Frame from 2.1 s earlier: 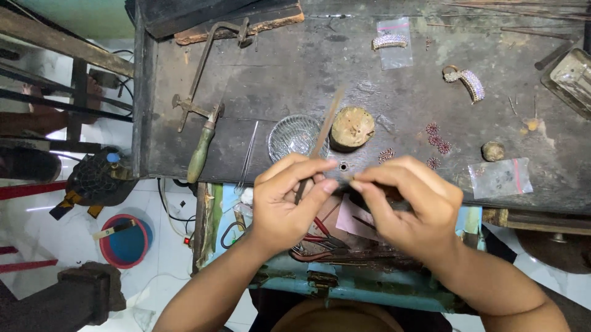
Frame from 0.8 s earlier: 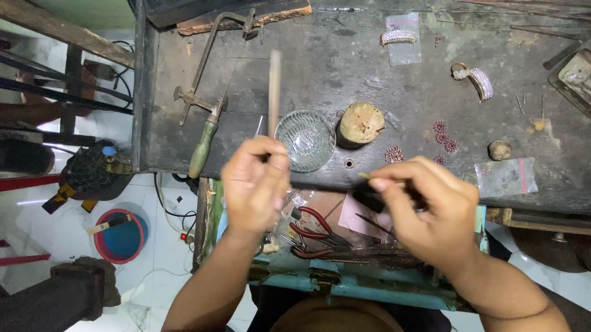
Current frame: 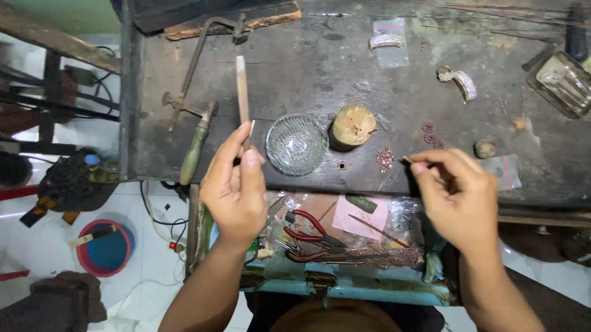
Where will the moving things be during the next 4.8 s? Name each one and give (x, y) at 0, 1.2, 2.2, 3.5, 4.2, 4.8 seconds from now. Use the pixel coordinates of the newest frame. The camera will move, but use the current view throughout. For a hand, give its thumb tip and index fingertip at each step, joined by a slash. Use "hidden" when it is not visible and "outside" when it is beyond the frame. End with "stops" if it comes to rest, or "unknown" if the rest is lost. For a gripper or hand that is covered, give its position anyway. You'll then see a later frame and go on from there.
flat metal file: (245, 113) (281, 136) (299, 138) (304, 150) (331, 180) (340, 165)
thin metal pick rod: (409, 160) (396, 168) (332, 180) (351, 160) (364, 144) (365, 146)
left hand: (250, 154)/(246, 128) (303, 171)/(302, 154) (311, 177)/(317, 170) (295, 177)/(298, 141) (311, 204)/(323, 178) (326, 198)/(334, 169)
right hand: (419, 166)/(413, 162) (406, 175)/(397, 168) (339, 182)/(333, 175) (365, 155)/(359, 154) (375, 142)/(366, 142) (375, 145)/(364, 141)

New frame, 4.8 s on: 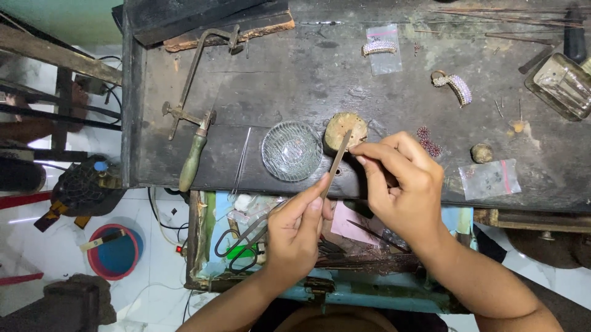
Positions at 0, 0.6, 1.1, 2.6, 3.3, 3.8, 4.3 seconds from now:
flat metal file: (332, 172) (339, 156) (336, 155) (328, 179) (337, 160) (339, 142) (306, 145)
thin metal pick rod: (356, 153) (354, 153) (355, 151) (355, 153) (355, 152) (355, 149) (334, 184)
left hand: (318, 205)/(326, 176) (327, 186)/(335, 158) (325, 179)/(336, 152) (313, 211)/(318, 186) (321, 192)/(338, 173) (323, 169)/(340, 150) (309, 172)/(316, 173)
right hand: (366, 153)/(355, 149) (368, 152)/(354, 148) (363, 151)/(360, 152) (362, 154)/(361, 156) (362, 152)/(357, 162) (363, 147)/(360, 159) (343, 178)/(339, 189)

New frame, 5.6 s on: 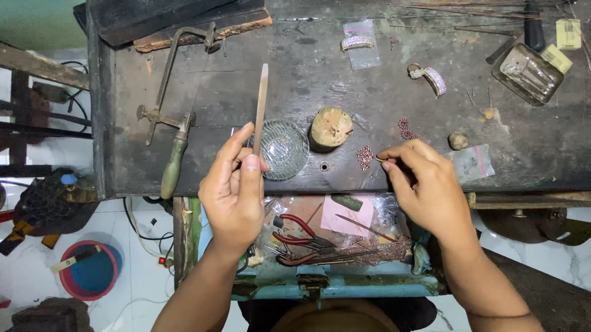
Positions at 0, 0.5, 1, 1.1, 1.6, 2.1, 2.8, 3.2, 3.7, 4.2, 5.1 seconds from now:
flat metal file: (260, 122) (267, 125) (282, 131) (292, 138) (318, 156) (271, 148) (291, 140) (294, 144) (310, 165) (318, 182) (330, 154)
thin metal pick rod: (380, 160) (379, 161) (379, 162) (379, 161) (348, 184) (298, 181) (311, 177) (315, 180) (344, 145) stops
left hand: (247, 158)/(247, 131) (255, 160)/(256, 132) (272, 169)/(270, 140) (288, 177)/(287, 149) (327, 193)/(328, 186) (285, 178)/(291, 177) (300, 173)/(308, 172) (303, 176)/(312, 175) (292, 197)/(301, 169) (299, 211)/(309, 185) (317, 190)/(322, 163)
right hand: (387, 164)/(381, 159) (386, 164)/(379, 158) (386, 164)/(378, 159) (387, 164)/(378, 160) (361, 182)/(351, 179) (311, 182)/(300, 179) (319, 178)/(316, 176) (324, 178)/(319, 179) (354, 149)/(347, 145) stops

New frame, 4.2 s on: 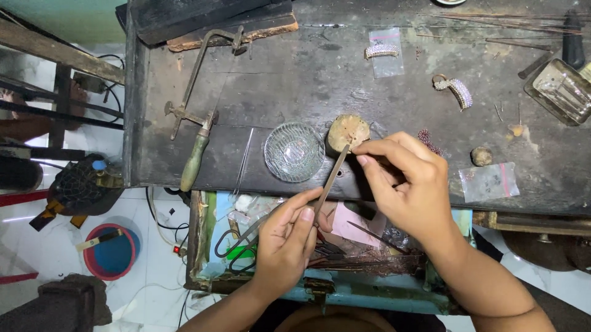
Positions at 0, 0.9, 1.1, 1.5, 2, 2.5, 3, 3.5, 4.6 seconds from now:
flat metal file: (329, 186) (342, 159) (343, 157) (342, 157) (341, 161) (323, 179) (336, 169) (335, 162) (331, 144)
thin metal pick rod: (356, 153) (356, 154) (357, 154) (356, 153) (359, 154) (360, 154) (359, 154) (359, 152) (346, 177)
left hand: (308, 213)/(320, 189) (327, 194)/(334, 168) (330, 186)/(338, 161) (331, 181)/(340, 157) (324, 190)/(335, 166) (305, 209)/(316, 184) (314, 193)/(331, 174) (320, 191)/(331, 177) (329, 176)/(341, 174)
right hand: (362, 156)/(357, 151) (363, 156)/(358, 149) (365, 155)/(358, 149) (363, 154)/(358, 149) (362, 155)/(366, 156) (365, 157)/(366, 158) (365, 152)/(363, 158) (365, 151)/(361, 161) (355, 173)/(349, 184)

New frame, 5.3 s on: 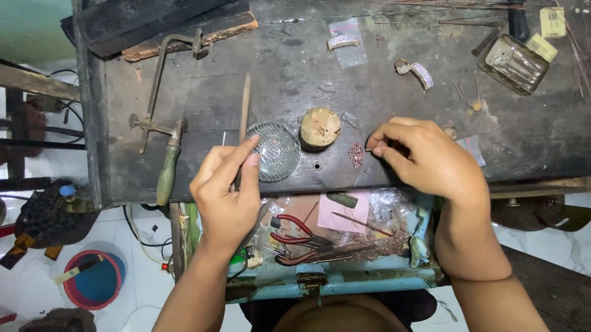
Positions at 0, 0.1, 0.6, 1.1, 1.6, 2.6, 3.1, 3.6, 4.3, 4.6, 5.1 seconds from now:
flat metal file: (243, 129) (237, 126) (241, 128) (263, 139) (264, 140) (297, 155) (292, 151) (292, 149) (284, 149) (294, 161) (309, 182)
thin metal pick rod: (370, 150) (370, 154) (367, 152) (367, 150) (366, 157) (318, 181) (310, 184) (310, 190) (315, 177) (331, 146) (332, 146)
left hand: (250, 154)/(260, 140) (246, 154)/(254, 138) (251, 159)/(257, 143) (271, 166)/(279, 154) (271, 166)/(280, 154) (312, 189)/(311, 175) (302, 185)/(304, 184) (300, 190)/(302, 189) (299, 183)/(297, 171) (273, 191)/(276, 157) (292, 215)/(300, 187)
right hand: (379, 148)/(374, 146) (379, 152)/(375, 149) (374, 152)/(369, 148) (374, 149)/(370, 146) (376, 156)/(373, 154) (331, 180)/(322, 180) (320, 184)/(315, 180) (321, 186)/(317, 186) (323, 171)/(316, 174) (339, 149)/(334, 147) (337, 147)/(334, 145)

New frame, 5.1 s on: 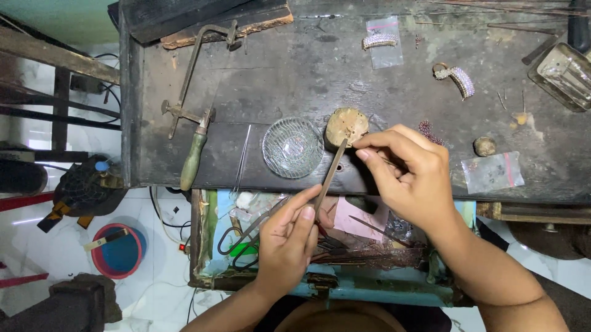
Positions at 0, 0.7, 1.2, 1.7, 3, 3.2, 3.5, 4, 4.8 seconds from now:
flat metal file: (328, 182) (336, 165) (336, 168) (345, 143) (337, 163) (339, 157) (339, 157) (338, 157) (326, 175)
left hand: (308, 213)/(319, 185) (320, 199)/(326, 171) (323, 201)/(331, 175) (331, 178)/(338, 154) (322, 185)/(337, 167) (323, 185)/(337, 165) (319, 184)/(332, 163) (320, 182)/(336, 163) (310, 204)/(324, 182)

